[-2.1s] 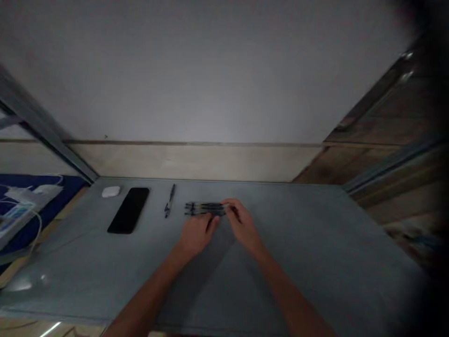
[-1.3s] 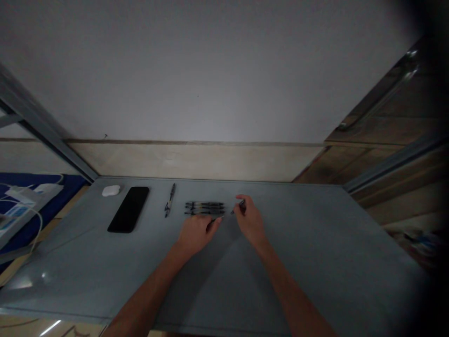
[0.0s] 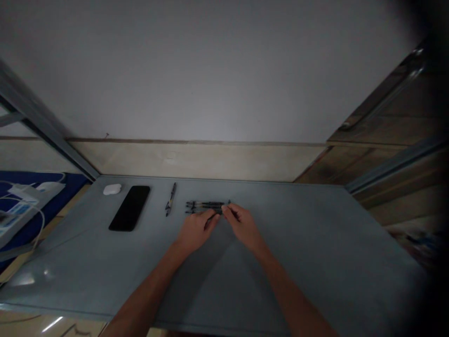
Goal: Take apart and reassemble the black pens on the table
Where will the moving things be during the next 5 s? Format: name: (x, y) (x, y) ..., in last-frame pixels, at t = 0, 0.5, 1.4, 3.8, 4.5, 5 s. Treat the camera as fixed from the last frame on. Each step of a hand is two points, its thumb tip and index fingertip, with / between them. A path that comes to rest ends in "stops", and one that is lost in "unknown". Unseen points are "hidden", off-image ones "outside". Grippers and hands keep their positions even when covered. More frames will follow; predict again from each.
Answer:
black pen: (209, 221) (198, 213) (193, 210) stops
left hand: (218, 217)/(215, 220) (208, 205)/(206, 216) (201, 201)/(199, 213) stops
right hand: (223, 207)/(228, 219) (230, 201)/(232, 215) (228, 203)/(227, 217) (223, 209)/(223, 215) (226, 205)/(227, 217) (231, 202)/(232, 221)

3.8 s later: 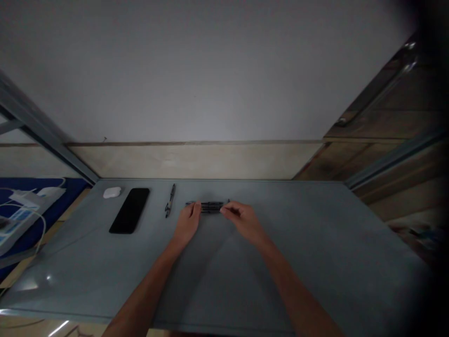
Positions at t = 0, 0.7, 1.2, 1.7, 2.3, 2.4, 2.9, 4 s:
black pen: (192, 210) (191, 210) (192, 211) (191, 210) (195, 212) (197, 214) (212, 220) (210, 221)
left hand: (199, 201)/(200, 216) (199, 201)/(200, 214) (199, 201)/(199, 215) (198, 201)/(198, 215) (202, 203)/(202, 218) (204, 205)/(204, 217) (217, 218)/(214, 220) (219, 218)/(212, 225)
right hand: (222, 208)/(222, 215) (224, 204)/(226, 217) (229, 201)/(231, 220) (225, 205)/(224, 209) (227, 203)/(225, 206) (229, 202)/(228, 202) (220, 211)/(217, 204) (229, 208)/(233, 210)

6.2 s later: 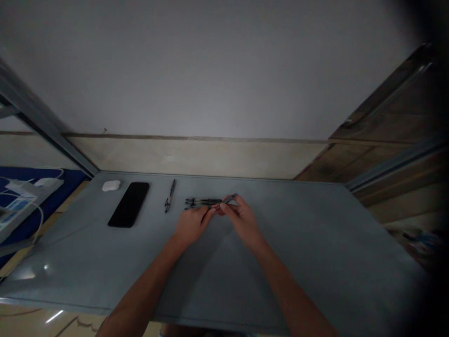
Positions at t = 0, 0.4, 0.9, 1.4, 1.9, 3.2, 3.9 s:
black pen: (214, 207) (214, 206) (215, 207) (215, 213) (220, 214) (217, 210) (217, 210)
black pen grip section: (230, 198) (229, 199) (228, 201) (222, 213) (226, 217) hidden hidden
left hand: (213, 210)/(208, 217) (214, 211)/(209, 217) (215, 212)/(210, 217) (214, 219)/(214, 209) (214, 219)/(216, 215) (218, 217)/(215, 216) (216, 213)/(214, 218)
right hand: (222, 204)/(223, 201) (222, 203)/(224, 201) (219, 206)/(221, 203) (211, 216)/(211, 213) (212, 218)/(209, 215) (218, 209)/(222, 219) (219, 205)/(222, 221)

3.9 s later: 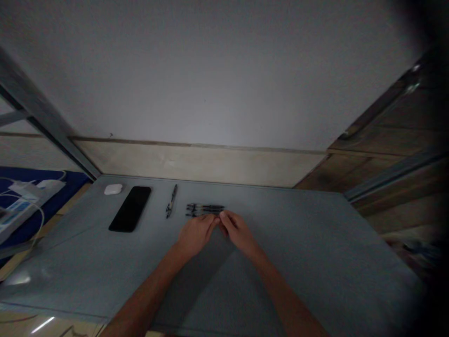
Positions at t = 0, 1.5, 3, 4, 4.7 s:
black pen: (218, 217) (232, 213) (246, 228) (244, 229) (242, 229)
left hand: (217, 220)/(215, 225) (222, 219)/(216, 236) (145, 204)/(126, 190) stops
right hand: (220, 212)/(223, 228) (243, 204)/(233, 210) (260, 203)/(261, 219) (257, 204)/(259, 220) (256, 206)/(256, 219)

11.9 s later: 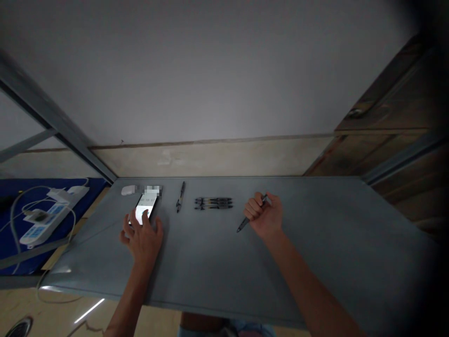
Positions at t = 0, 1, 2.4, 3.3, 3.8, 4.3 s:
black pen: (252, 213) (249, 215) (238, 225) (204, 202) (190, 191) (186, 195)
left hand: (157, 218)/(148, 210) (218, 218)/(221, 218) (236, 238)/(229, 242) (203, 199)/(209, 201) (191, 195)/(191, 194) (189, 196)/(188, 198)
right hand: (266, 192)/(265, 205) (258, 193)/(260, 205) (251, 195)/(252, 210) (215, 219)/(222, 229) stops

